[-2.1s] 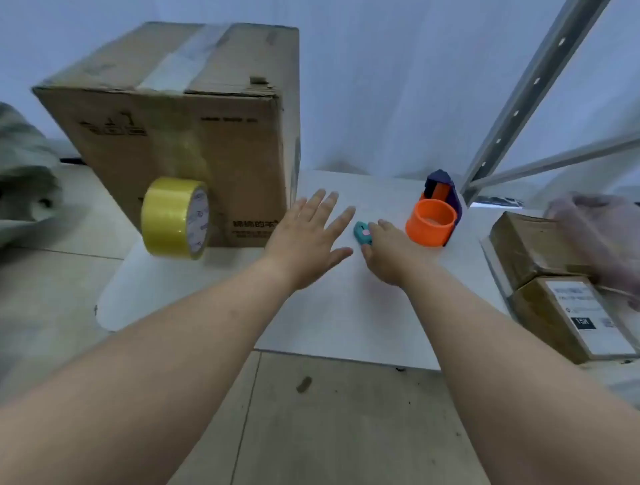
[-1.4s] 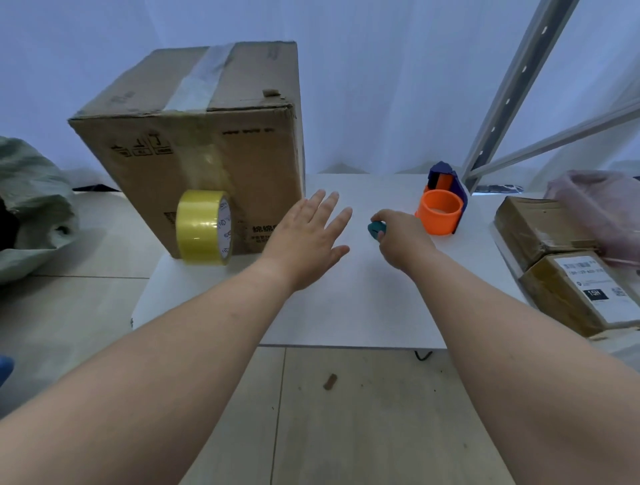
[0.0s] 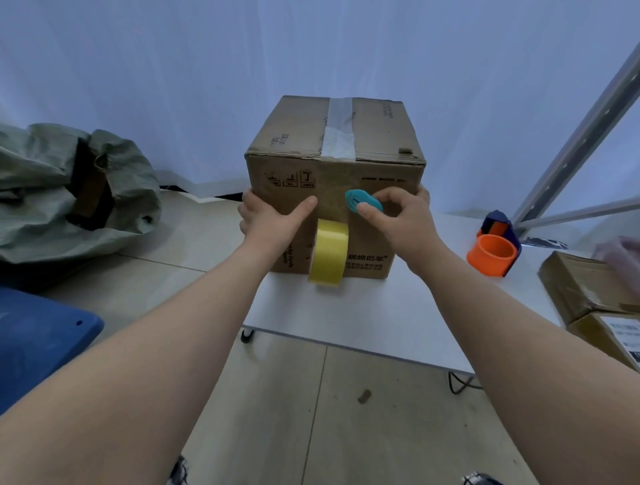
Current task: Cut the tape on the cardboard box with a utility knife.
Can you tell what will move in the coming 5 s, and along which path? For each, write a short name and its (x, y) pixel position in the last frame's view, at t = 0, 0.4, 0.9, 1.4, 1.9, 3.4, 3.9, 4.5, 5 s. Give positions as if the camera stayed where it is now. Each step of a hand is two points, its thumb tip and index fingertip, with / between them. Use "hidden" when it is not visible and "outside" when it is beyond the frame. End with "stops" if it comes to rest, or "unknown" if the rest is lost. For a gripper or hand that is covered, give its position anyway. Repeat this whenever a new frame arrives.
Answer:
teal mini utility knife: (363, 201) (398, 199) (371, 201) (367, 209) (366, 210) (358, 204) (356, 202) (360, 206) (374, 222)
yellow tape roll: (329, 252) (329, 252) (329, 252) (329, 252) (344, 259) (345, 272) (333, 276) (340, 282) (331, 286)
left hand: (311, 193)/(253, 186) (314, 189)/(290, 180) (346, 187)/(315, 226) (347, 201)/(322, 231) (343, 221)/(332, 226) (333, 226)/(331, 230) (341, 230)/(330, 230) (338, 227)/(331, 234) (335, 237)/(330, 236)
right hand: (355, 204)/(364, 200) (391, 201)/(402, 191) (372, 204)/(378, 197) (366, 209)/(374, 203) (364, 211)/(374, 203) (358, 208)/(372, 201) (355, 204)/(371, 196) (356, 206)/(368, 197) (374, 227)/(362, 210)

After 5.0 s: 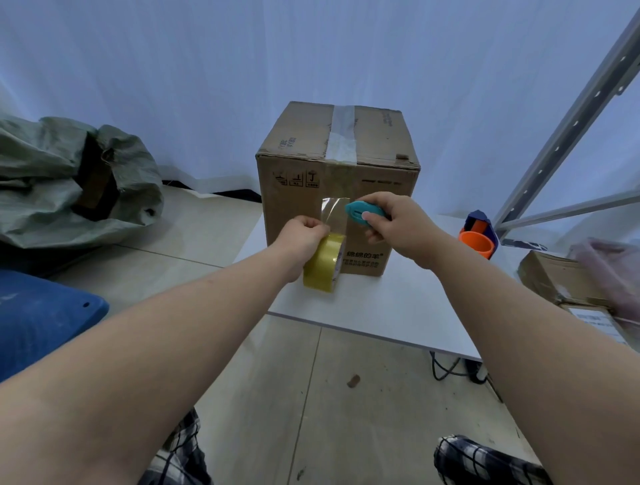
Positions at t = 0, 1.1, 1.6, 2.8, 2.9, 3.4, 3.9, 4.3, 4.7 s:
teal mini utility knife: (364, 211) (344, 214) (333, 221) (326, 223) (327, 224) (332, 226) (335, 225) (333, 226) (358, 234)
yellow tape roll: (325, 262) (323, 263) (323, 264) (324, 266) (323, 267) (321, 265) (319, 264) (317, 263) (301, 272)
left hand: (330, 224)/(326, 224) (328, 227)/(323, 226) (328, 226)/(322, 227) (324, 225)/(319, 229) (324, 225)/(320, 229) (321, 225)/(321, 227) (323, 224)/(321, 226) (320, 224)/(319, 225) (310, 233)/(310, 235)
right hand: (364, 215)/(354, 201) (338, 214)/(341, 206) (331, 220)/(334, 213) (334, 222)/(330, 215) (336, 223)/(332, 216) (335, 226)/(334, 218) (337, 224)/(338, 218) (341, 224)/(337, 221) (358, 232)/(357, 229)

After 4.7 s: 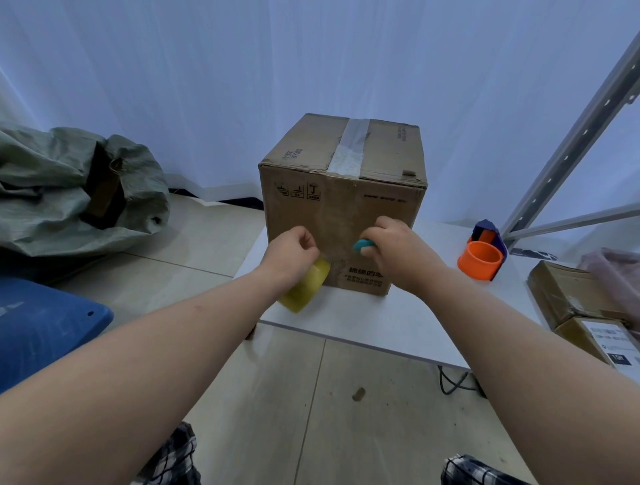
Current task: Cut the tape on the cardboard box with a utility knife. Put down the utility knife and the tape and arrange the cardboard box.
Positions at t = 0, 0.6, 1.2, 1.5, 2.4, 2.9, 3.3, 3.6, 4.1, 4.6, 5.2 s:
teal mini utility knife: (363, 245) (466, 280) (486, 329) stops
yellow tape roll: (305, 284) (418, 311) (441, 286) (437, 282) stops
left hand: (314, 244)/(314, 246) (430, 301)/(432, 285) (434, 289)/(466, 278) (447, 283)/(457, 270) (327, 192)/(319, 164) (322, 231)/(313, 162) (340, 222)/(329, 166) (337, 237)/(329, 162) (348, 197)/(346, 167) (347, 221)/(344, 167) (338, 196)/(345, 168)
right hand: (364, 244)/(363, 240) (469, 277)/(467, 270) (487, 322)/(496, 320) (486, 293)/(489, 279) (336, 202)/(360, 171) (347, 227)/(357, 170) (380, 203)/(396, 171) (374, 205)/(395, 169) (383, 194)/(390, 174) (391, 204)/(392, 174) (384, 212)/(389, 182)

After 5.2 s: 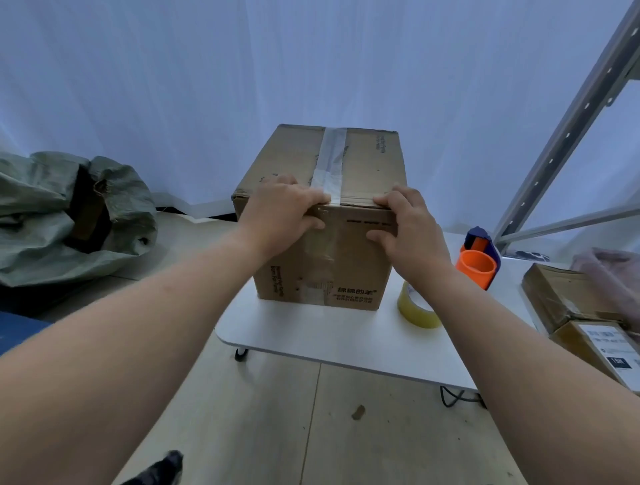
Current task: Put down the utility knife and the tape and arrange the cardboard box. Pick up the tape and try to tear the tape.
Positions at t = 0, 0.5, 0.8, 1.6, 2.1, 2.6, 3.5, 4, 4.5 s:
yellow tape roll: (418, 306) (418, 306) (418, 306) (418, 306) (418, 306) (425, 301) (420, 288) (419, 289) (414, 279)
large taped cardboard box: (324, 215) (296, 196) (293, 188) (295, 197) stops
left hand: (324, 215)/(329, 186) (291, 202)/(311, 154) (286, 184)/(303, 148) (347, 220)/(351, 197) (427, 301)/(432, 281) (428, 299)/(425, 300) (428, 285)/(425, 287) (441, 273)/(428, 275) (427, 270)/(410, 268)
right hand: (371, 229)/(374, 198) (333, 199)/(335, 173) (338, 191)/(345, 155) (400, 249)/(397, 218) (465, 302)/(466, 282) (448, 308)/(449, 285) (446, 280)/(445, 276) (452, 268)/(450, 267) (449, 259)/(449, 261)

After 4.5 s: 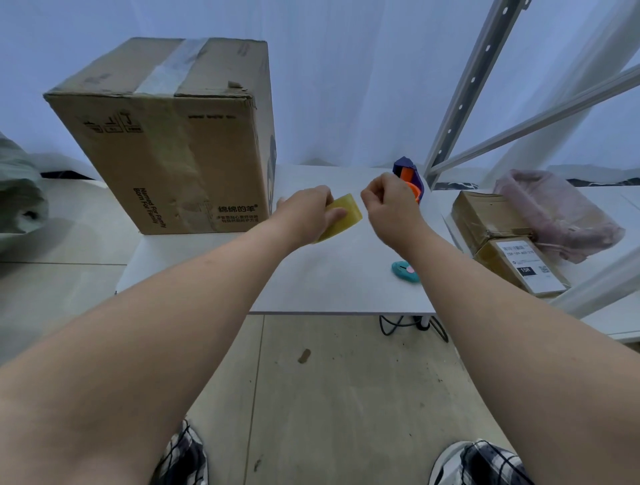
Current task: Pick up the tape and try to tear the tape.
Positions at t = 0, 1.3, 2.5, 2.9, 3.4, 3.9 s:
yellow tape roll: (337, 217) (316, 229) (325, 227) (315, 229) (315, 219) (322, 226)
left hand: (344, 204)/(329, 205) (326, 214)/(328, 204) (340, 202)/(342, 196) (329, 204)/(334, 198) (338, 197)/(335, 188) (337, 194)/(347, 184)
right hand: (365, 189)/(365, 192) (355, 192)/(355, 193) (368, 179)/(360, 177) (356, 188)/(347, 188) (346, 191)/(346, 193) (350, 185)/(348, 177)

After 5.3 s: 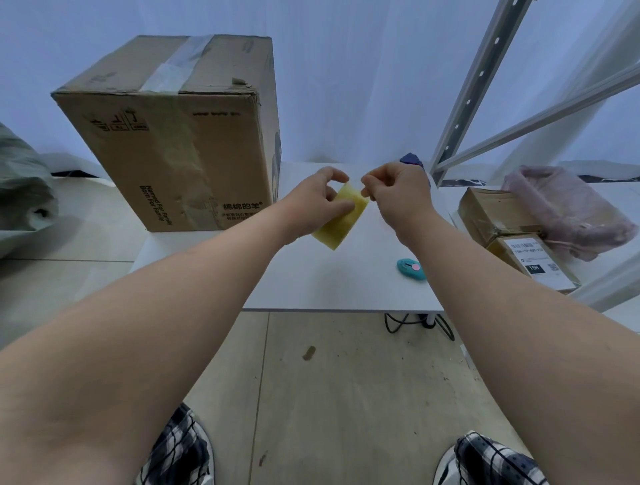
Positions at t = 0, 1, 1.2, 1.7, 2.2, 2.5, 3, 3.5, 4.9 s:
yellow tape roll: (340, 216) (319, 214) (322, 216) (329, 219) (336, 217) (337, 216) (334, 214) (343, 207) (346, 219)
left hand: (356, 200)/(350, 180) (332, 198)/(331, 182) (335, 199)/(334, 184) (344, 199)/(343, 184) (352, 198)/(350, 182) (355, 196)/(351, 178) (351, 191)/(351, 177) (359, 203)/(347, 199) (355, 219)/(342, 215)
right hand: (368, 177)/(362, 180) (356, 186)/(341, 174) (359, 187)/(346, 175) (366, 180)/(354, 176) (357, 183)/(353, 185) (359, 180)/(356, 175) (345, 190)/(347, 188) (369, 176)/(364, 183) (400, 214)/(395, 208)

